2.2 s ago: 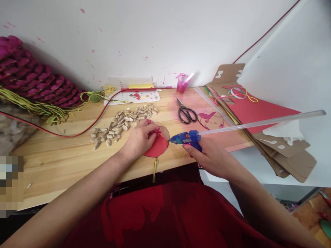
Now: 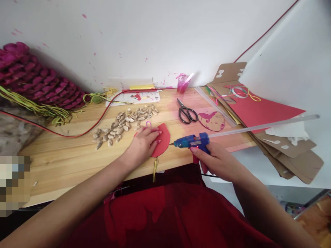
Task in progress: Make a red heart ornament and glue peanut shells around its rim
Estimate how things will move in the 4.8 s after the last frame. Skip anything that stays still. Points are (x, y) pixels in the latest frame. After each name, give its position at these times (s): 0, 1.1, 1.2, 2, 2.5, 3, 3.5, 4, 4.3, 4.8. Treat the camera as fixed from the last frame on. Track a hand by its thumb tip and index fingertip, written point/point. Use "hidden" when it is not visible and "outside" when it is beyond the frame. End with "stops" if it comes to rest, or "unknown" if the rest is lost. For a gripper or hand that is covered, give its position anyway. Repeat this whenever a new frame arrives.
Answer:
blue hot glue gun: (195, 141) (194, 134) (193, 134) (191, 129) (179, 120) (175, 121) (175, 117) (184, 128) (179, 154) (190, 132)
red paper and cardboard ornament with tassel: (158, 141) (156, 141) (155, 141) (155, 140) (154, 140) (153, 140) (151, 143) (158, 145) (153, 151) (152, 151)
left hand: (158, 138)/(163, 132) (158, 143)/(166, 130) (159, 143)/(164, 130) (162, 145)/(170, 133) (165, 150)/(172, 137) (162, 162)/(174, 149) (151, 164)/(156, 147) (142, 158)/(150, 139) (131, 147)/(142, 130) (127, 160)/(135, 150)
right hand: (191, 148)/(198, 161) (195, 132)/(189, 140) (195, 132)/(189, 141) (192, 129)/(185, 133) (173, 118)/(171, 116) (170, 120)/(167, 125) (169, 117)/(168, 115) (181, 128)/(178, 131) (179, 156)/(169, 157) (191, 131)/(183, 131)

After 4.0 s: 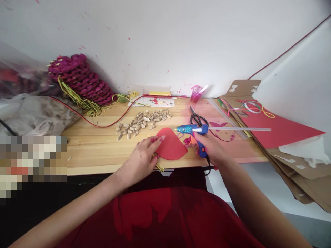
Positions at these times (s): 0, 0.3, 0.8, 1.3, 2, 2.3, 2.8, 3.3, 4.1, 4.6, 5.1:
blue hot glue gun: (196, 132) (190, 153) (201, 136) (197, 135) (191, 134) (190, 135) (174, 132) (171, 132) (170, 131) (172, 132) (176, 134)
red paper and cardboard ornament with tassel: (170, 144) (164, 149) (164, 149) (165, 150) (164, 150) stops
left hand: (155, 153)/(164, 137) (146, 142)/(158, 129) (143, 153)/(149, 145) (157, 156)/(162, 147) (158, 147)/(165, 143) (152, 157)/(159, 152) stops
right hand: (193, 131)/(190, 134) (190, 154)/(180, 155) (202, 135)/(195, 135) (196, 135)/(190, 135) (191, 134)/(183, 142) (185, 137)/(186, 147) (171, 137)/(179, 147) (169, 136)/(174, 143) (169, 136)/(175, 143) (170, 136)/(177, 144) (173, 140)/(181, 148)

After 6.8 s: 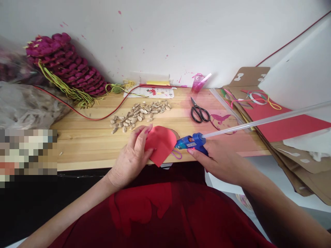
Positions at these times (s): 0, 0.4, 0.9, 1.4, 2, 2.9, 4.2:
blue hot glue gun: (193, 141) (202, 140) (198, 127) stops
left hand: (151, 147)/(152, 128) (149, 152)/(163, 141) (164, 163)/(166, 140) (170, 173)/(175, 144) (165, 154)/(159, 134) (170, 162)/(174, 144) (162, 149)/(164, 134)
right hand: (191, 148)/(200, 158) (198, 146)/(208, 161) (197, 127)/(189, 127) (194, 128)/(187, 127) stops

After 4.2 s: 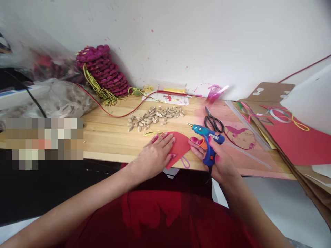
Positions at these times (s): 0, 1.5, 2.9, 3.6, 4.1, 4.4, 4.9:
blue hot glue gun: (208, 136) (206, 126) (192, 129) (191, 128) (194, 130) (196, 131) (202, 136)
left hand: (173, 153)/(175, 139) (174, 154)/(182, 148) (172, 148)/(177, 145) stops
right hand: (207, 137)/(200, 133) (206, 126)/(197, 124) (189, 134)/(200, 145) (189, 133)/(200, 144) (192, 135)/(198, 143) (194, 137)/(202, 146) (199, 141)/(211, 154)

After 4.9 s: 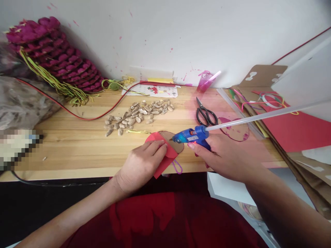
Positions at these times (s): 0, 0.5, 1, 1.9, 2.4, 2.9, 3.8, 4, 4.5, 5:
blue hot glue gun: (194, 136) (202, 145) (207, 148) (230, 139) (205, 136) (202, 135) (205, 134) (206, 135) stops
left hand: (161, 154)/(166, 149) (160, 153)/(166, 150) (161, 153)/(166, 148) (166, 152)/(168, 143) (167, 157)/(172, 140) (169, 162)/(180, 147) (172, 166)/(184, 150) (171, 164)/(172, 138) (169, 165)/(174, 139) (162, 155)/(171, 138)
right hand: (191, 143)/(206, 156) (199, 151)/(214, 166) (205, 156)/(219, 170) (228, 137)/(217, 147) (203, 136)/(196, 135) (201, 136)/(194, 134) (203, 135)/(194, 131) (203, 135)/(197, 132) (204, 135)/(195, 131) (207, 136)/(197, 135)

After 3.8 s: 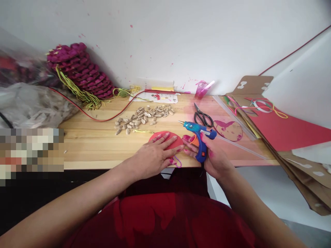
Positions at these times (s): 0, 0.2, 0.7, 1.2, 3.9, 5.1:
left hand: (173, 161)/(182, 147) (171, 159)/(172, 137) (169, 160)/(174, 138) (164, 150)/(171, 136) (127, 188)/(139, 185) (164, 148)/(173, 142)
right hand: (199, 134)/(191, 130) (199, 134)/(193, 131) (200, 133)/(192, 131) (203, 135)/(194, 133) (201, 135)/(193, 133) (194, 130)/(190, 140)

